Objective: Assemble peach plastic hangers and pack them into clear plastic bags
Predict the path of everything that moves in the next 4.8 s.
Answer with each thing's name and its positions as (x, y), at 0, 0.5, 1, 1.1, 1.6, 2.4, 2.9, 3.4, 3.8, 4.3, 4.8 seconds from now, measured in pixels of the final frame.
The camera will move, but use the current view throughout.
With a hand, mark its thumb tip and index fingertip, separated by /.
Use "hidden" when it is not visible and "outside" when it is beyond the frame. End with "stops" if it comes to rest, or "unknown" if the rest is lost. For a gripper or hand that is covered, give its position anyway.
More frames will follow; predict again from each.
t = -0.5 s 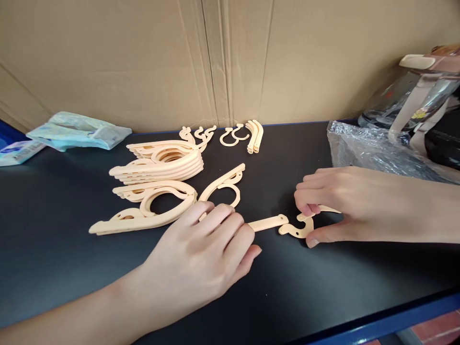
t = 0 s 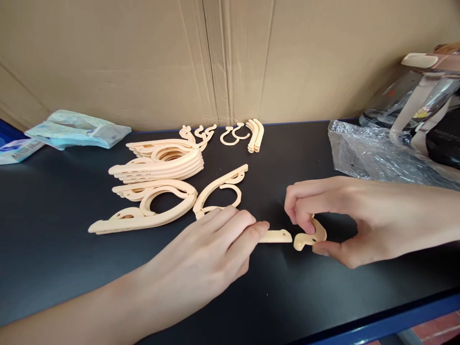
peach folding hanger: (219, 205) (220, 207) (215, 206) (215, 206) (217, 206) (219, 208) (219, 208) (222, 209) (223, 209) (248, 217) (253, 221)
peach notched hanger end piece: (318, 230) (306, 212) (290, 219) (289, 222) (288, 233) (290, 230) (296, 237) (301, 246) (297, 228) (293, 212) (290, 196)
left hand: (243, 240)/(264, 229) (253, 243)/(257, 241) (253, 234)/(245, 248) (253, 233)/(244, 249) (258, 241)/(246, 258) (259, 237)/(249, 252) (261, 240)/(248, 256) (263, 243)/(250, 259) (261, 244)/(244, 263) (254, 235)/(258, 224) (247, 227)/(248, 204)
right hand: (318, 243)/(327, 241) (297, 223)/(318, 232) (292, 223)/(316, 238) (291, 227)/(318, 242) (294, 247)/(306, 258) (293, 236)/(314, 244) (303, 244)/(318, 256) (305, 248)/(313, 261) (296, 260)/(306, 259) (295, 238)/(304, 244) (307, 223)/(311, 235)

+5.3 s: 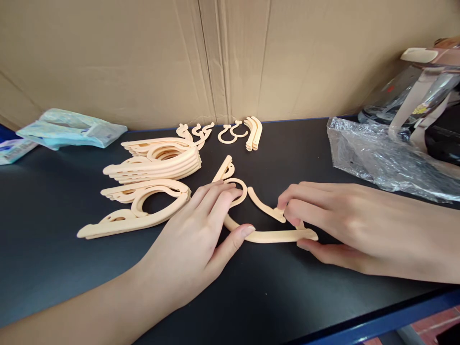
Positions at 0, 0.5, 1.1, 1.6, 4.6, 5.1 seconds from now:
peach folding hanger: (255, 225) (268, 216) (268, 216) (254, 228) hidden hidden
left hand: (247, 223)/(243, 196) (222, 216)/(251, 194) (243, 227)/(260, 202) (258, 259)/(251, 185) unknown

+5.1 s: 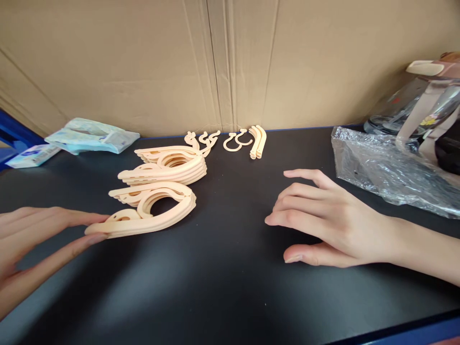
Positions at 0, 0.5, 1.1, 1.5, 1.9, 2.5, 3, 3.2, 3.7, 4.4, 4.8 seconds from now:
peach notched hanger end piece: (205, 142) (205, 142) (205, 142) (199, 136) (210, 153) (258, 227) (263, 235) (261, 240) (255, 240) stops
peach notched hanger end piece: (212, 141) (212, 141) (212, 141) (211, 134) (219, 148) (268, 223) (273, 227) (270, 228) (264, 233) stops
peach hanger hook: (231, 144) (231, 144) (231, 144) (231, 144) (231, 144) (231, 144) (231, 144) (231, 144) (229, 147) (246, 198) (245, 198)
right hand: (281, 258)/(274, 228) (277, 242)/(275, 234) (258, 191)/(251, 182) (221, 151)/(199, 146) (243, 165)/(215, 168) (294, 256)/(271, 260) (292, 246)/(288, 256) (270, 194)/(265, 200) (235, 152)/(240, 158) (264, 166)/(260, 158) (254, 156)/(250, 145)

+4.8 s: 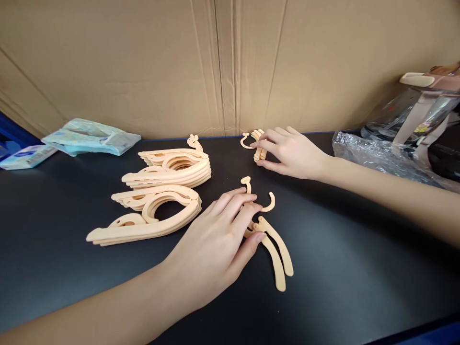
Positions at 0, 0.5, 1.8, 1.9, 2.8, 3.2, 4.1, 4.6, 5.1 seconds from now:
peach notched hanger end piece: (269, 245) (269, 247) (279, 292) (278, 290) (273, 299) stops
peach notched hanger end piece: (276, 237) (276, 239) (297, 287) stops
peach hanger hook: (257, 201) (256, 202) (282, 239) (282, 238) (278, 239) (277, 239) (275, 242) (272, 239) (308, 171)
peach curved hanger arm: (258, 147) (259, 149) (266, 175) (265, 175) (267, 186) (268, 185) (267, 189) (266, 190) (276, 197)
peach curved hanger arm: (262, 149) (263, 150) (267, 168) (267, 167) (264, 180) (264, 180) (263, 183) stops
left hand: (263, 231)/(265, 213) (261, 230)/(264, 213) (276, 263)/(285, 262) (275, 264)/(283, 263) (272, 256)/(280, 258) (272, 252)/(279, 256) (264, 246)/(279, 240) (249, 219)/(258, 204) (244, 217)/(253, 207)
right hand: (260, 159)/(255, 148) (267, 154)/(254, 157) (298, 185)/(278, 194) (289, 190)/(276, 186) (286, 186)/(274, 182) (285, 187)/(275, 181) (282, 192)/(275, 188) (281, 219)/(268, 214) (301, 186)/(296, 194)

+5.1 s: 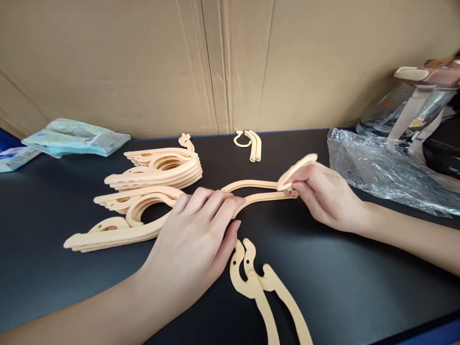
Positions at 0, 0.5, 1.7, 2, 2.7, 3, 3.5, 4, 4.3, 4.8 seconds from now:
peach hanger hook: (296, 169) (300, 171) (280, 189) (280, 183) (272, 187) (275, 181) (280, 179) (277, 185) stops
peach curved hanger arm: (261, 197) (278, 241) (262, 261) (239, 255) (239, 247) (252, 232) (249, 220) (257, 234) (257, 234) (259, 230)
left hand: (233, 219)/(243, 207) (232, 214)/(245, 201) (256, 237)/(266, 211) (256, 239)/(255, 214) (242, 244)/(260, 226) (240, 245)/(266, 224) (248, 228)/(253, 235) (248, 238)/(263, 235) (249, 237)/(263, 237) (245, 233)/(265, 231)
right hand: (291, 185)/(286, 193) (286, 188)/(286, 196) (271, 238)/(296, 233) (275, 192)/(277, 223) (276, 184)/(274, 197) (280, 185)/(279, 194) (276, 184)/(270, 179) (276, 188)/(255, 175) (277, 188)/(257, 175) (276, 193)/(269, 189)

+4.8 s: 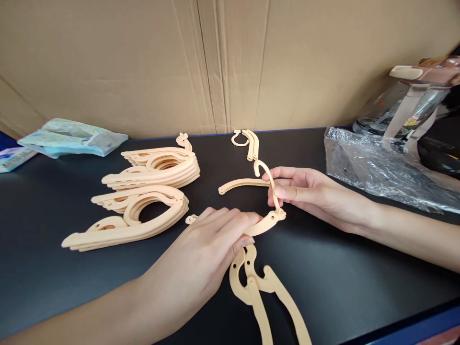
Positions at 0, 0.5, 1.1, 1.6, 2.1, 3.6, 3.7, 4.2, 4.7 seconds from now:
peach hanger hook: (272, 183) (271, 180) (271, 180) (273, 175) (272, 178) (271, 183) (270, 182) (273, 180) (261, 177)
peach curved hanger arm: (255, 228) (257, 224) (257, 223) (250, 214) (254, 217) (262, 224) (262, 225) (258, 222) (243, 222)
left hand: (241, 231)/(261, 229) (226, 233)/(263, 214) (228, 232)/(261, 212) (239, 222)/(255, 207) (234, 224)/(261, 206) (233, 232)/(271, 212) (230, 232)/(269, 212) (233, 231)/(262, 210) (238, 229)/(252, 208)
right hand: (271, 191)/(264, 187) (268, 187)/(266, 182) (269, 188)/(269, 182) (270, 182)/(273, 177) (269, 185)/(269, 181) (270, 187)/(267, 187) (269, 186)/(268, 186) (268, 186)/(277, 183) (271, 184)/(261, 180)

